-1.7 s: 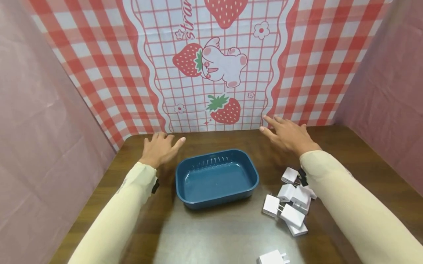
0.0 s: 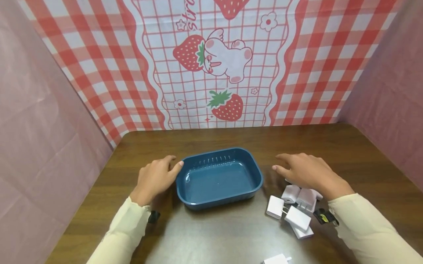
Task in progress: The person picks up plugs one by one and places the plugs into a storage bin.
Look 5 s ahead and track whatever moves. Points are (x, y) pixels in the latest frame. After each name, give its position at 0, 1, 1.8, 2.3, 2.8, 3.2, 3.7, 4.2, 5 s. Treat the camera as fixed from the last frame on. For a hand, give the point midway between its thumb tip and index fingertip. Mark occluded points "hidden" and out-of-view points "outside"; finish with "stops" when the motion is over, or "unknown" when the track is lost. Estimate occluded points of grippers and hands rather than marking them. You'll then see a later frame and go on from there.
white plug adapter: (307, 198) (307, 198) (307, 198) (307, 198) (307, 198) (305, 196) (305, 192) (301, 185) (289, 172)
left hand: (183, 160) (182, 171) (184, 171) (186, 173) (185, 173) stops
right hand: (277, 164) (282, 174) (294, 184) (297, 188) (302, 194) (303, 194) (304, 190) (303, 182) (291, 171)

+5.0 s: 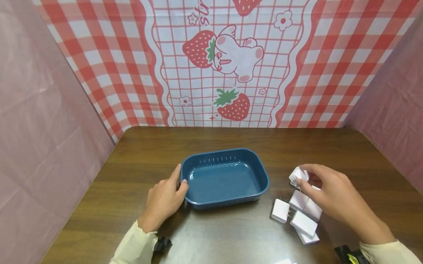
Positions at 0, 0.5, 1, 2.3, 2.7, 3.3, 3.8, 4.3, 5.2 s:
white plug adapter: (299, 176) (283, 166) (263, 166) (223, 158) (213, 162) (205, 166) (198, 173) (199, 175) (201, 176)
right hand: (300, 176) (286, 167) (267, 166) (223, 159) (214, 163) (204, 166) (199, 173) (201, 175) (205, 165)

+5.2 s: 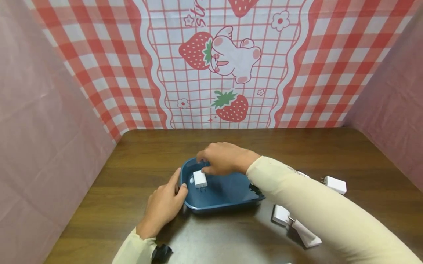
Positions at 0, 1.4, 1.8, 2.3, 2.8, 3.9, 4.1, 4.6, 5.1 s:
right hand: (204, 168) (280, 162) (300, 165) (322, 170) (331, 180) stops

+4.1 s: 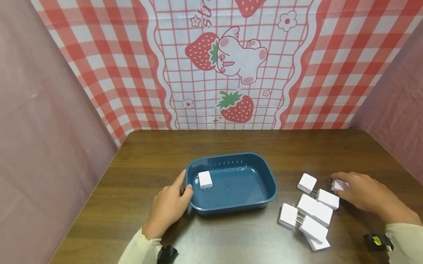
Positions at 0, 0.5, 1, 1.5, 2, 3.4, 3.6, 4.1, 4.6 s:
white plug adapter: (340, 186) (342, 187) (342, 187) (344, 186) (343, 181) (308, 172) (301, 171) (280, 169) (257, 172)
right hand: (335, 183) (336, 185) (336, 183) (338, 181) (338, 177) (312, 174) (305, 174) (286, 172) (261, 174)

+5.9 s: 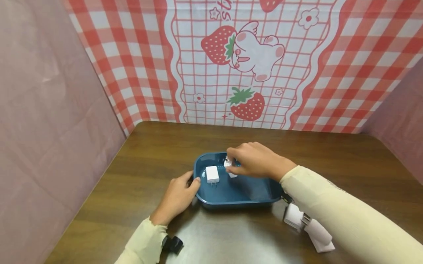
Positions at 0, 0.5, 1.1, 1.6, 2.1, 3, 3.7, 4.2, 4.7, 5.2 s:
right hand: (233, 167) (227, 168) (227, 168) (230, 163) (244, 157) (284, 167) (310, 184) (329, 196) (332, 200) (332, 198)

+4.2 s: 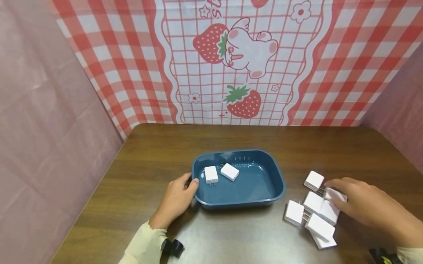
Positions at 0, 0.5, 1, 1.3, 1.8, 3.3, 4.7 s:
white plug adapter: (335, 196) (336, 197) (336, 196) (336, 196) (339, 194) (300, 165) (244, 149)
right hand: (328, 192) (332, 196) (332, 194) (332, 194) (334, 194) (303, 167) (249, 150)

